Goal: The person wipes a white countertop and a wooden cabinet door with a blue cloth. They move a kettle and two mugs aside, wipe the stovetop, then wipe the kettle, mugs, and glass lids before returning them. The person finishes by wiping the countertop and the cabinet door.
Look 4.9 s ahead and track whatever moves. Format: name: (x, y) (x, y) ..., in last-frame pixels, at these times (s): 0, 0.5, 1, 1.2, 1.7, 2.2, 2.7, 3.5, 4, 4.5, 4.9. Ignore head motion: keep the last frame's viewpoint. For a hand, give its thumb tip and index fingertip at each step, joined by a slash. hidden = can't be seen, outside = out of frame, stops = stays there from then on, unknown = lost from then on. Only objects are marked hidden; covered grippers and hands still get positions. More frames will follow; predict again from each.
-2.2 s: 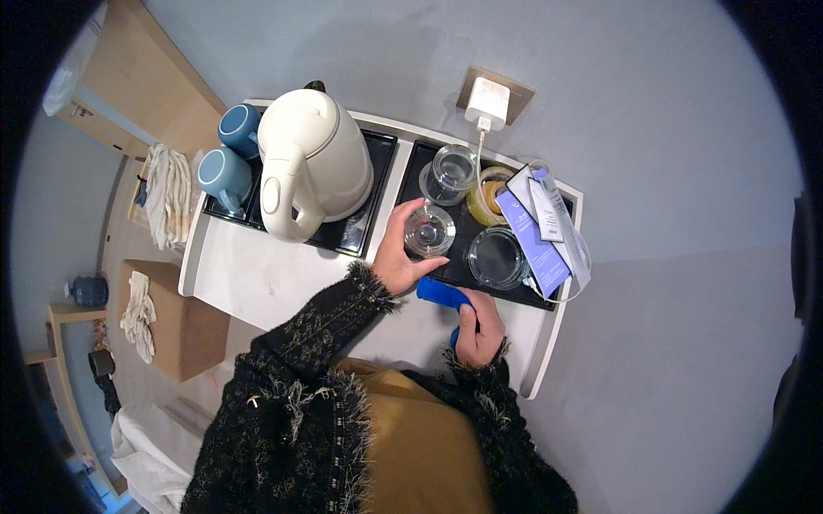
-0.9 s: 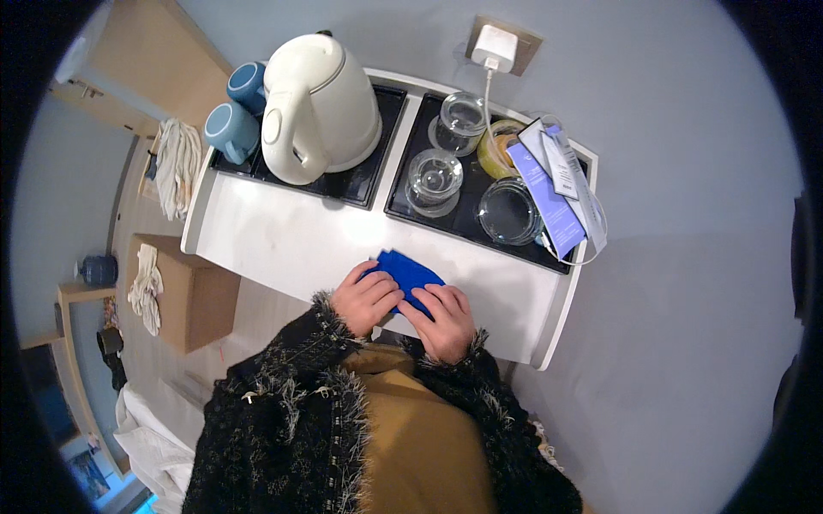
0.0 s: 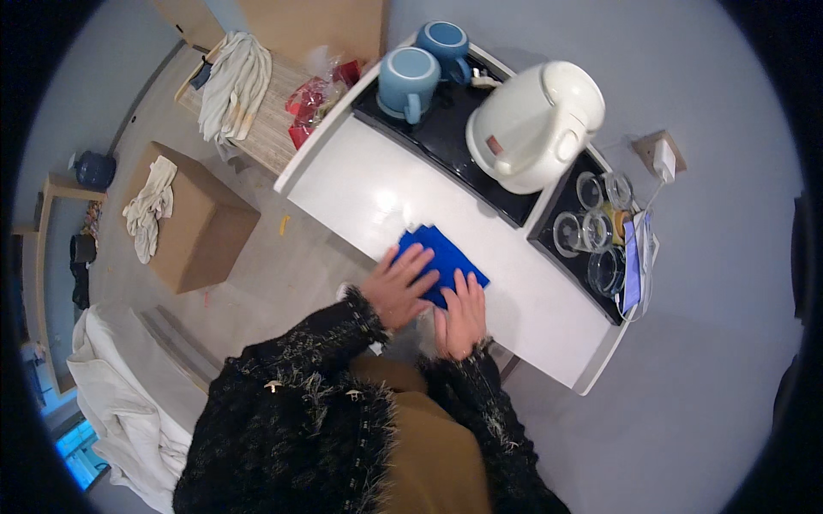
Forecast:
blue cloth: (440, 261) (393, 229) (362, 177) (356, 222) (366, 224) (454, 256) (522, 251) (574, 318) (583, 315) (527, 345) (424, 270)
left hand: (427, 303)/(434, 270) (379, 272)/(387, 238) (353, 222)/(354, 185) (349, 265)/(351, 225) (357, 264)/(363, 227) (443, 296)/(455, 262) (508, 284)/(522, 255) (551, 345)/(571, 323) (560, 341)/(583, 324) (496, 364)/(522, 351) (394, 290)/(414, 283)
right hand: (441, 307)/(447, 286) (391, 274)/(395, 244) (365, 222)/(366, 192) (360, 270)/(363, 236) (368, 273)/(374, 240) (452, 296)/(465, 271) (514, 286)/(528, 263) (563, 343)/(577, 328) (567, 339)/(586, 325) (524, 369)/(531, 359) (424, 310)/(427, 294)

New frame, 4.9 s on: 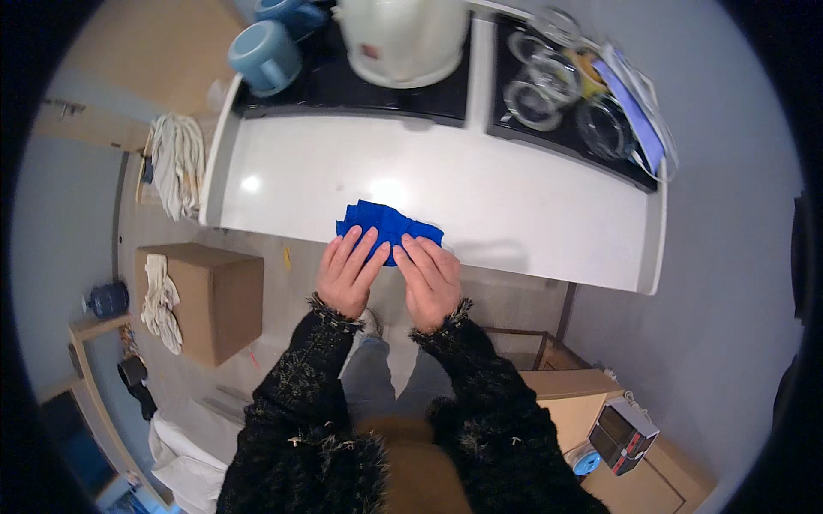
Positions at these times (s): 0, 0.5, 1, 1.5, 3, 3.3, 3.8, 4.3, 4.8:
blue cloth: (388, 227) (408, 253) (277, 235) (417, 259) (316, 212) (314, 211) (338, 223) (378, 220) (427, 213)
left hand: (370, 264)/(385, 247) (395, 278)/(406, 255) (300, 246)/(289, 231) (419, 275)/(427, 255) (321, 222)/(310, 224) (324, 218)/(303, 210) (350, 225)/(332, 216) (385, 228)/(376, 216) (425, 228)/(426, 220)
right hand: (411, 271)/(402, 252) (423, 269)/(417, 255) (306, 251)/(298, 243) (422, 267)/(422, 257) (326, 232)/(317, 219) (328, 235)/(314, 221) (351, 242)/(338, 231) (390, 239)/(380, 230) (435, 239)/(431, 228)

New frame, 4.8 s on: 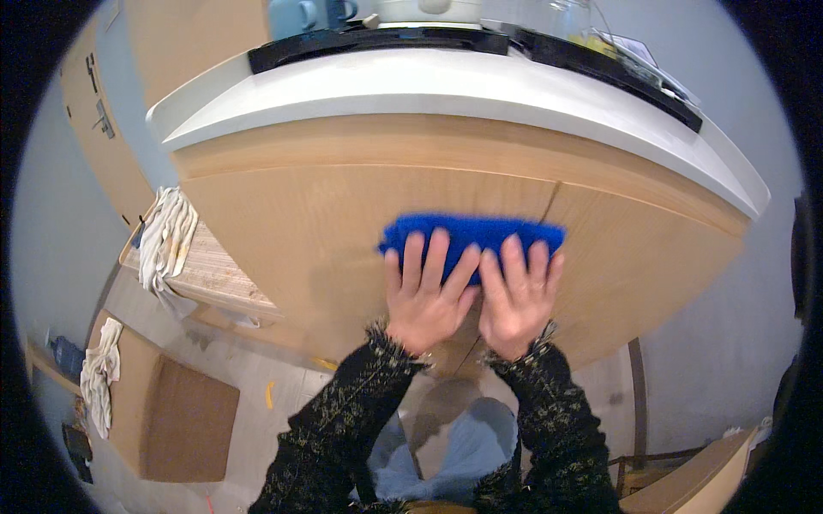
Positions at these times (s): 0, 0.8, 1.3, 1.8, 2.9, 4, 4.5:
blue cloth: (471, 243) (538, 285) (598, 285) (639, 272) (653, 286) (620, 287) (578, 313)
left hand: (467, 288)/(470, 254) (531, 312)/(541, 282) (581, 314)/(603, 284) (613, 307)/(638, 278) (622, 325)/(642, 299) (592, 332)/(607, 310) (556, 346)/(568, 326)
right hand: (489, 287)/(482, 257) (550, 310)/(551, 285) (594, 307)/(613, 282) (630, 299)/(651, 274) (641, 307)/(658, 292) (606, 322)/(624, 305) (568, 336)/(583, 319)

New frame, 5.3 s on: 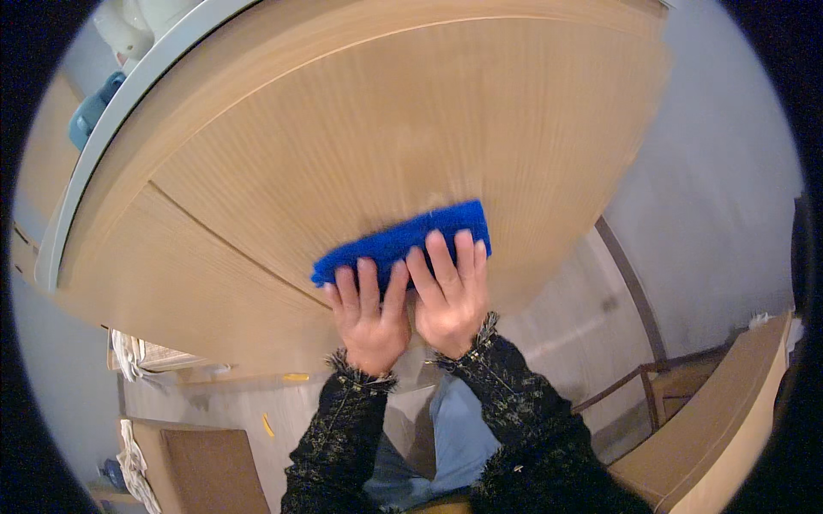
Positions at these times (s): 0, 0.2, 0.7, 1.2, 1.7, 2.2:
blue cloth: (403, 243) (415, 308) (402, 289) (422, 265) (469, 252) (503, 265)
left hand: (394, 295)/(394, 266) (410, 334)/(413, 312) (399, 322)/(396, 302) (421, 309)/(417, 287) (457, 303)/(460, 273) (478, 305)/(492, 279)
right hand: (418, 286)/(410, 256) (423, 326)/(416, 304) (410, 314)/(402, 293) (429, 296)/(425, 274) (476, 290)/(477, 259) (500, 296)/(510, 268)

